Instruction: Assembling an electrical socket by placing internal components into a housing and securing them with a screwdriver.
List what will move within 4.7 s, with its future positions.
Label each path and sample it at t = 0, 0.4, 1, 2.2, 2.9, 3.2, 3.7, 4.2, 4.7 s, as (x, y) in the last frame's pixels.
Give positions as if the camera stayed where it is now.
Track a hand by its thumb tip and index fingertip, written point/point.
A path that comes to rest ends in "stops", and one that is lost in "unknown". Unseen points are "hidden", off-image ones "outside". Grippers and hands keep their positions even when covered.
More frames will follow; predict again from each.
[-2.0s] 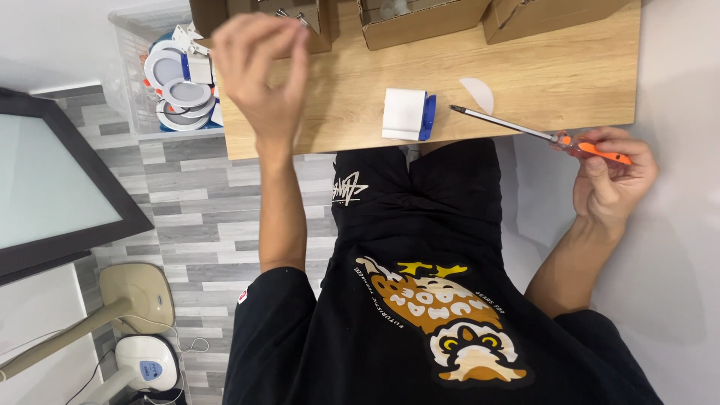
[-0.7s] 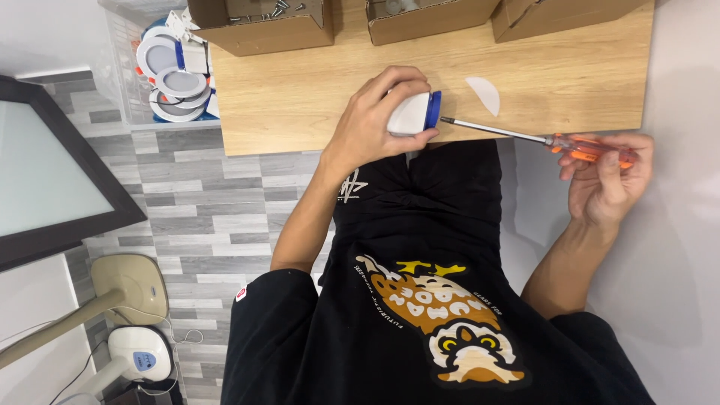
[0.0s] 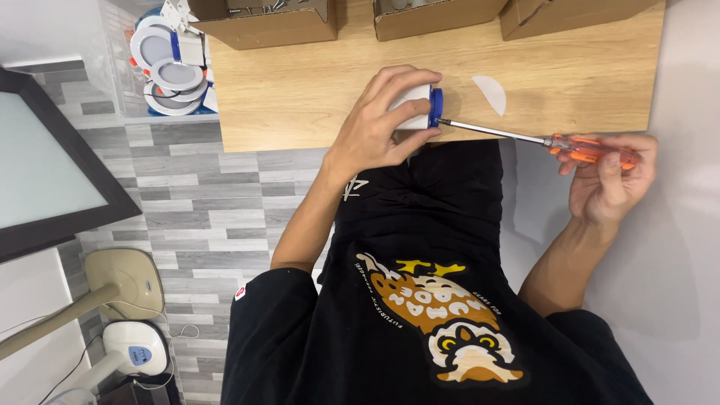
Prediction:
right hand: (611, 152)/(617, 144) (608, 149)/(612, 143) (587, 148)/(594, 140) (571, 162)/(594, 139) (567, 162)/(593, 143) (582, 141)/(581, 138) (587, 149)/(584, 131) (575, 157)/(602, 137) (585, 149)/(594, 139)

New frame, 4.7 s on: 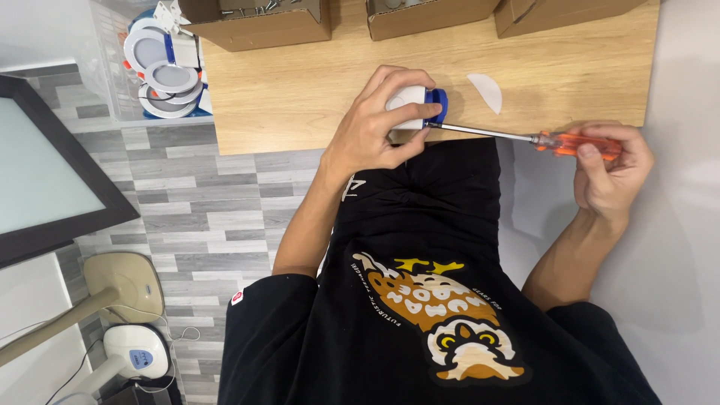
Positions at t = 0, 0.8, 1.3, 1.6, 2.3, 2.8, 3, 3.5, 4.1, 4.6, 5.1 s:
orange-handled screwdriver: (529, 138) (527, 138) (526, 142) (526, 138) (529, 137) (527, 137) (527, 138) (538, 143) (548, 140) (550, 138) (562, 124)
small metal screw: hidden hidden hidden hidden (426, 125) (426, 126) (426, 125) (432, 121) (357, 60) outside hidden
left hand: (428, 132)/(438, 115) (425, 136)/(439, 115) (426, 135)/(440, 114) (424, 134)/(438, 115) (424, 132)/(434, 117) (425, 134)/(435, 116) (425, 134)/(436, 117) (430, 133)/(436, 116) (421, 115)/(418, 115) (283, 6)/(279, 11) (384, 78)/(372, 67)
right hand: (584, 144)/(592, 133) (578, 143)/(589, 132) (591, 137)/(586, 125) (579, 147)/(595, 136) (578, 147)/(601, 135) (578, 145)/(589, 136) (572, 159)/(592, 151) (577, 166)/(601, 167) (590, 166)/(615, 167) (593, 163)/(620, 162) (612, 153)/(632, 140)

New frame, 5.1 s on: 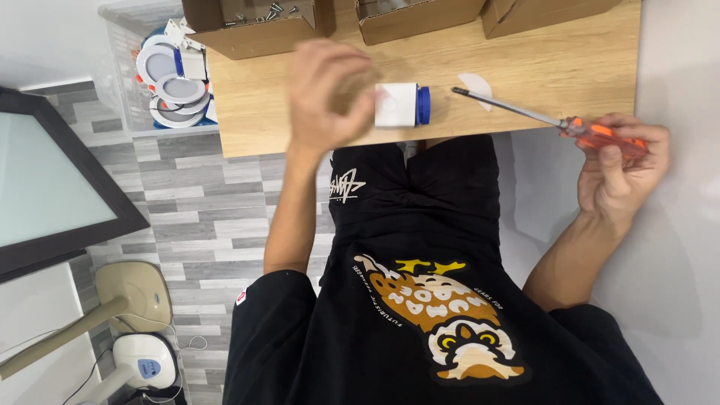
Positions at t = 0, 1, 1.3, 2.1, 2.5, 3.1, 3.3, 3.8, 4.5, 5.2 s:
orange-handled screwdriver: (555, 121) (531, 135) (526, 137) (519, 140) (521, 140) (515, 143) stops
left hand: (376, 81)/(364, 71) (422, 137)/(415, 110) (422, 139)/(419, 113) (423, 137)/(421, 117) stops
right hand: (605, 148)/(624, 134) (605, 139)/(607, 131) (596, 141)/(597, 132) (589, 145)/(591, 137) (591, 145)/(594, 137) (569, 140)/(571, 136) (558, 154)/(571, 139) (568, 153)/(566, 133) (566, 144)/(564, 132) (564, 148)/(562, 134)

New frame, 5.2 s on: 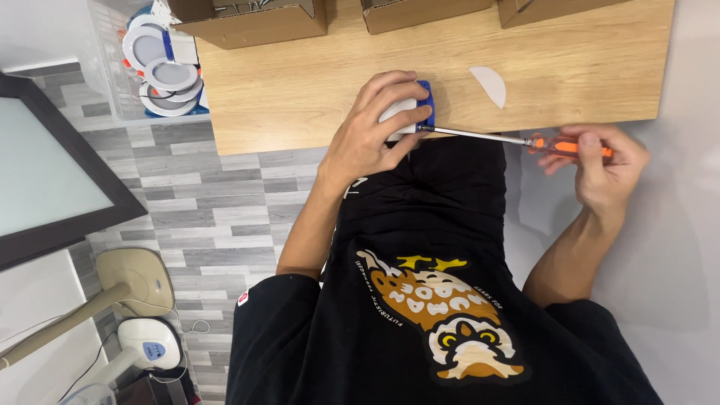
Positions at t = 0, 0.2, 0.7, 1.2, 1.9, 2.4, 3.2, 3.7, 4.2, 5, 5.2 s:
orange-handled screwdriver: (520, 141) (521, 140) (520, 139) (521, 137) (522, 137) (525, 136) (525, 138) (523, 138) (533, 139) (552, 126) (562, 111)
small metal screw: hidden hidden hidden hidden hidden (420, 126) (420, 126) (421, 126) (424, 125) (347, 65) (322, 45)
left hand: (425, 135)/(429, 116) (425, 134)/(429, 117) (423, 134)/(428, 117) (423, 134)/(428, 118) (423, 134)/(427, 117) (423, 135)/(431, 117) (421, 134)/(429, 119) (421, 131)/(429, 120) (427, 131)/(431, 122) (404, 109)/(402, 110) (326, 56)/(323, 62)
right hand: (576, 147)/(574, 132) (576, 144)/(578, 137) (573, 151)/(577, 132) (558, 157)/(582, 143) (570, 154)/(588, 139) (572, 153)/(591, 141) (571, 151)/(596, 136) (585, 128)/(579, 128) (593, 144)/(597, 139) (614, 138)/(618, 134) (621, 129)/(624, 124)

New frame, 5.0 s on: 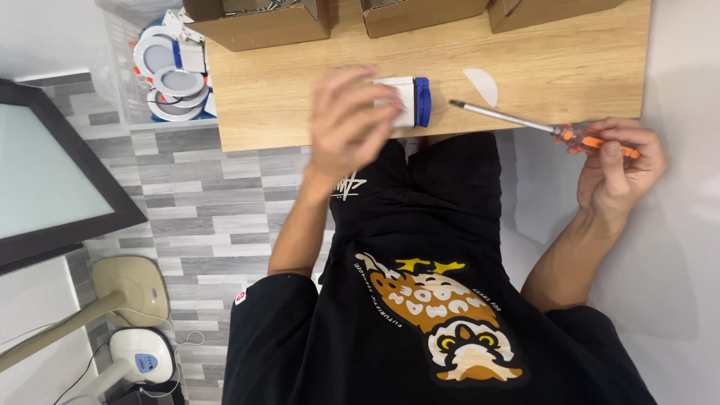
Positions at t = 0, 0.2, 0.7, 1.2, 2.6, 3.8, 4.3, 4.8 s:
orange-handled screwdriver: (548, 129) (558, 114) (561, 100) (519, 81) (480, 70) (480, 70) (473, 78) (497, 35)
blue and black socket insert: (422, 101) (422, 101) (422, 101) (419, 101) (459, 43) outside outside outside
small metal screw: (349, 65) (325, 45) (304, 1) hidden hidden hidden hidden hidden
left hand: (403, 109)/(401, 110) (329, 56)/(326, 61) (303, 8)/(289, 14) (417, 129)/(428, 70) (462, 81)/(468, 22) (73, 115)/outside (162, 37)/outside outside
right hand: (608, 141)/(612, 137) (614, 131)/(618, 127) (612, 126)/(618, 118) (548, 101)/(564, 83) (481, 27)/(477, 7) outside (452, 69)/(454, 58) (520, 45)/(511, 29)

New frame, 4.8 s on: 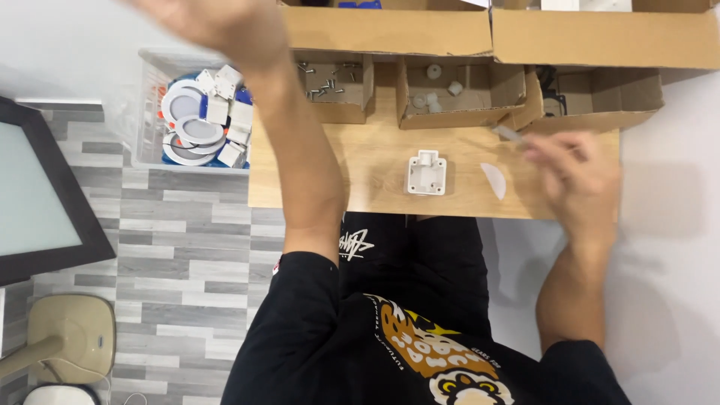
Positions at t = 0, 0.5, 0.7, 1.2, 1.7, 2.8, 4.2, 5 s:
orange-handled screwdriver: (520, 139) (540, 33) (518, 40) (548, 23) (555, 61) (581, 71) (574, 76) outside
blue and black socket insert: (201, 51) (394, 14) (409, 20) (448, 7) outside outside (457, 8) outside
left hand: (280, 13)/(305, 3) outside/(408, 22) outside outside outside outside outside outside
right hand: (534, 148)/(530, 137) (575, 37)/(578, 27) (541, 28)/(540, 40) (568, 16)/(561, 25) (554, 46)/(514, 19) (544, 48)/(497, 36) (562, 43)/(495, 44) outside

